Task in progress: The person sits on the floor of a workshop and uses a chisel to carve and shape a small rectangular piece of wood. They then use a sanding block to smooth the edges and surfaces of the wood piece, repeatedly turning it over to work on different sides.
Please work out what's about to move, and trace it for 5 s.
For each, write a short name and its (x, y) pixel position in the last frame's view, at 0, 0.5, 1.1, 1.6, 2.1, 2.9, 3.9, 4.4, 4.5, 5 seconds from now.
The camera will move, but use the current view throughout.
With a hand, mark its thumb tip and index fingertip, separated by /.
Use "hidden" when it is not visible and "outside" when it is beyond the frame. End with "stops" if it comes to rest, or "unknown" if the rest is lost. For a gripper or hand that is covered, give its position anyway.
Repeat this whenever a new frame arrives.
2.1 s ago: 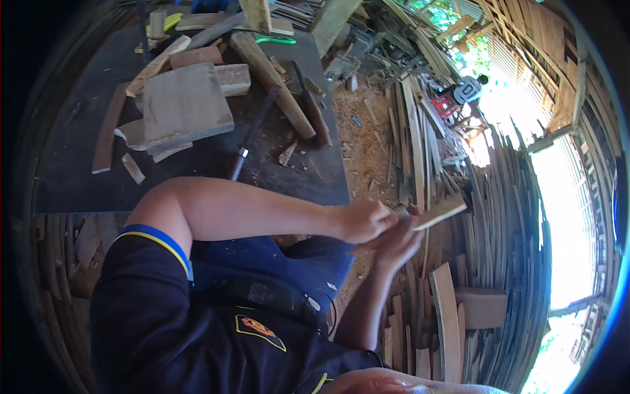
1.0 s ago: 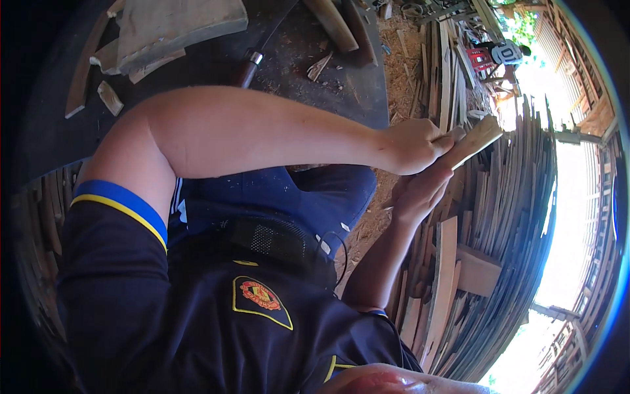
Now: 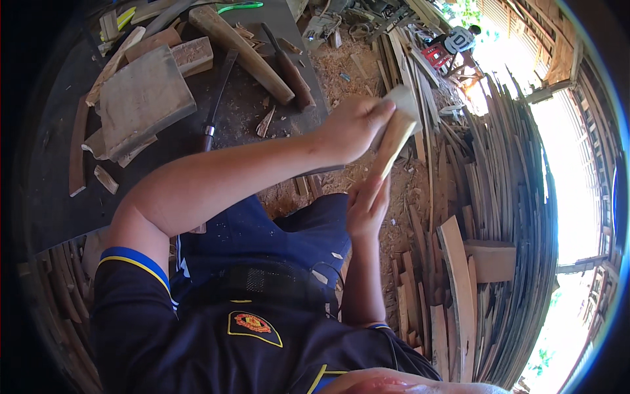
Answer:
narrow light wooden stick: (384, 163) (383, 153) (380, 151) (386, 137) (346, 132) (393, 149) (391, 174) (385, 182) (399, 181) (392, 184)
grey sandpaper sheet: (403, 101) (394, 100) (400, 138) (386, 115) (356, 70) (387, 128) (403, 133) (411, 141) (416, 158) (414, 156)
left hand: (395, 106)/(383, 131) (388, 108)/(377, 129) (385, 121)/(373, 138) (383, 126)/(372, 142) (355, 78)/(355, 90) (373, 148)/(366, 157) (390, 165)/(384, 168) (392, 167)/(393, 164) (394, 180)/(391, 177) (393, 170)/(382, 173)
right hand: (378, 173)/(386, 155) (381, 168)/(364, 164) (379, 163)/(372, 143) (384, 147)/(362, 143) (343, 159)/(349, 155) (372, 161)/(393, 147) (402, 172)/(423, 152) (405, 177)/(420, 156) (423, 163)/(429, 148) (414, 167)/(423, 149)

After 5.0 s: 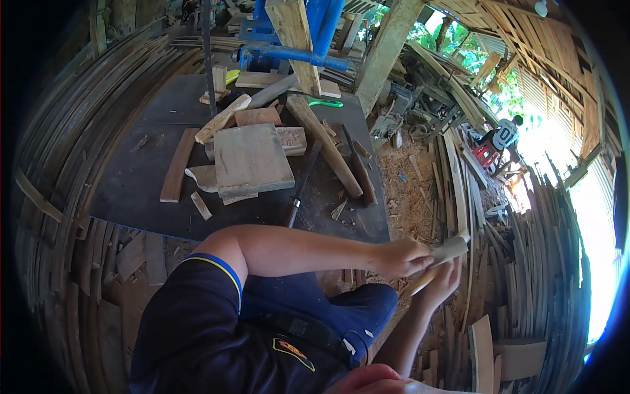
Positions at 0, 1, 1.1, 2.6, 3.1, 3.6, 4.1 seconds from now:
narrow light wooden stick: (429, 275) (458, 262) (457, 262) (414, 270) (397, 272) (395, 271) (430, 267)
grey sandpaper sheet: (449, 250) (440, 274) (440, 272) (433, 243) (434, 225) (431, 218) (429, 254)
left hand: (430, 261)/(422, 264) (428, 287)/(435, 269) (428, 281)/(435, 265) (424, 255)/(420, 257) (422, 241)/(413, 244) (420, 230)/(410, 234) (416, 263)/(411, 263)
right hand: (448, 261)/(459, 246) (451, 265)/(480, 260) (451, 263)/(481, 259) (415, 270)/(444, 260) (393, 279)/(427, 263) (387, 277)/(422, 259) (428, 267)/(455, 257)

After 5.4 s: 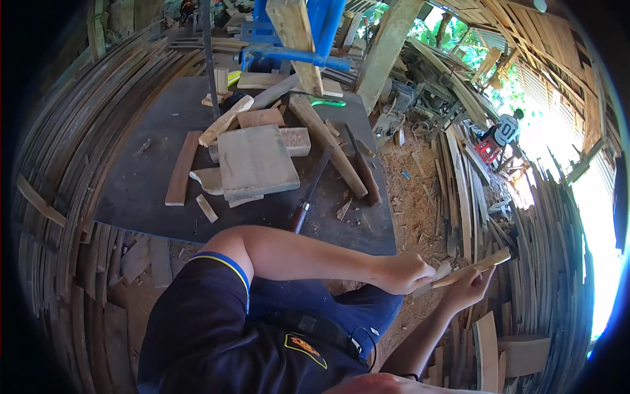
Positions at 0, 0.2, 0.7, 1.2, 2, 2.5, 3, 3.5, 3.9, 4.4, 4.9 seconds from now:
narrow light wooden stick: (471, 270) (448, 273) (448, 270) (422, 272) (409, 274) (409, 270) (418, 264) (440, 262) (457, 259) (454, 263) (469, 282)
grey sandpaper sheet: (438, 273) (443, 260) (440, 260) (443, 237) (436, 218) (440, 214) (441, 223) (440, 246) (445, 251) (438, 257) (436, 255)
left hand: (425, 282)/(421, 282) (430, 277)/(426, 279) (429, 276)/(426, 277) (435, 258)/(437, 257) (432, 234)/(431, 234) (434, 236)/(434, 236) (426, 241)/(424, 242) (427, 261)/(424, 261) (428, 265)/(423, 267) (427, 271)/(421, 274) (420, 266)/(415, 267)
right hand: (475, 272)/(495, 266) (455, 271)/(477, 262) (456, 270)/(476, 262) (432, 268)/(455, 257) (412, 274)/(437, 256) (414, 270)/(440, 254) (420, 264)/(446, 249) (442, 256)/(463, 246) (458, 255)/(480, 249) (456, 259)/(479, 253) (473, 282)/(485, 279)

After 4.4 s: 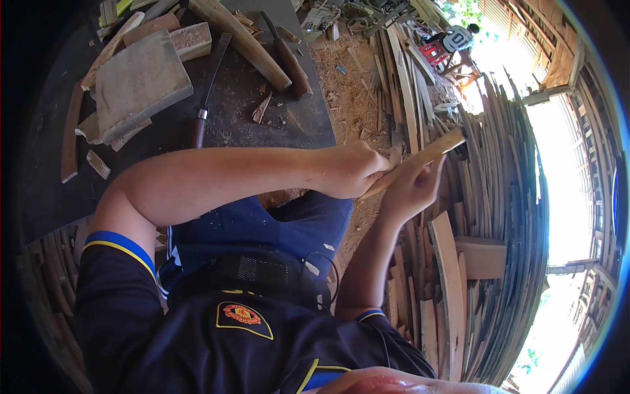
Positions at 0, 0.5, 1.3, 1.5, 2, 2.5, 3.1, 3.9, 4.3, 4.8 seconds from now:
narrow light wooden stick: (411, 164) (428, 185) (369, 173) (373, 160) (367, 174) (358, 174) (379, 165) (368, 169) (362, 178) (373, 170)
grey sandpaper sheet: (393, 158) (390, 156) (382, 106) (385, 124) (379, 125) (377, 118) (371, 146) (379, 137) (381, 127) (386, 136)
left hand: (381, 177)/(373, 180) (370, 169)/(364, 170) (371, 126)/(365, 132) (369, 142)/(364, 144) (371, 147)/(369, 149) (367, 140)/(368, 142) (365, 164)/(366, 163) (367, 154)/(372, 153) (370, 147)/(375, 147) (370, 154)/(375, 152)
right hand: (415, 160)/(441, 154) (433, 186)/(447, 182) (367, 179)/(381, 164) (372, 161)/(388, 145) (372, 171)/(389, 152) (363, 166)/(383, 147) (379, 159)/(397, 145) (369, 168)/(393, 152) (368, 174)/(389, 155) (379, 165)/(401, 149)

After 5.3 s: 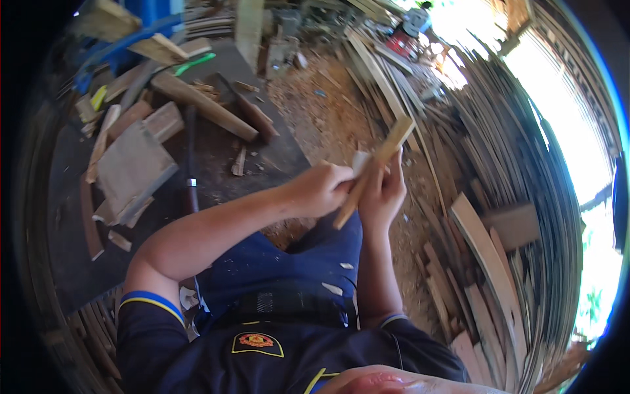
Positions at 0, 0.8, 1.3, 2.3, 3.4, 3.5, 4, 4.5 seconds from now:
narrow light wooden stick: (373, 169) (386, 164) (404, 163) (363, 196) (341, 166) (344, 159) (331, 158) (337, 169)
grey sandpaper sheet: (361, 163) (359, 178) (355, 203) (344, 169) (323, 158) (321, 155) (313, 134) (323, 137)
left hand: (348, 183)/(347, 185) (348, 193)/(340, 197) (343, 203)/(333, 208) (338, 166)/(346, 166) (324, 146)/(329, 138) (321, 144)/(328, 135) (310, 125)/(317, 111) (326, 138)/(336, 133)
right hand: (375, 163)/(395, 147) (388, 157)/(411, 146) (412, 154)/(438, 150) (379, 189)/(366, 167) (322, 199)/(352, 156) (324, 191)/(356, 148) (319, 201)/(345, 151) (331, 206)/(354, 163)

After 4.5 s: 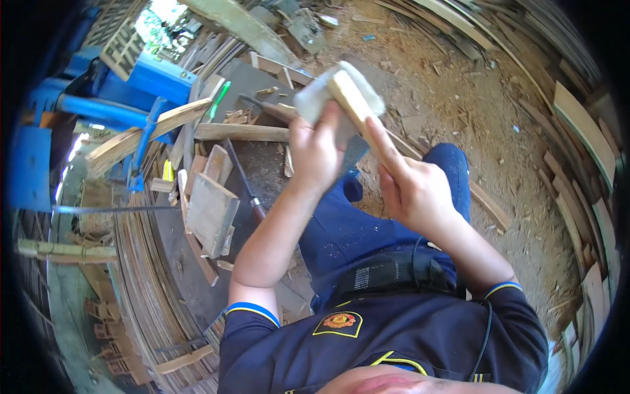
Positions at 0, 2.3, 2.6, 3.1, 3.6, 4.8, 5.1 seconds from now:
narrow light wooden stick: (370, 128) (394, 123) (391, 135) (395, 141) (398, 141) (398, 146) (399, 147)
grey sandpaper sheet: (337, 103) (369, 114) (353, 114) (358, 123) (361, 122) (360, 126) (363, 128)
left hand: (339, 103)/(350, 89) (378, 116)/(387, 110) (353, 103)/(363, 98) (355, 104)/(365, 107) (356, 102)/(369, 102) (358, 105)/(369, 106) (359, 107)/(371, 108)
right hand: (388, 167)/(380, 113) (403, 158)/(398, 105) (401, 169)/(394, 121) (405, 174)/(400, 127) (409, 174)/(406, 126) (409, 178)/(407, 132) (409, 180)/(408, 133)

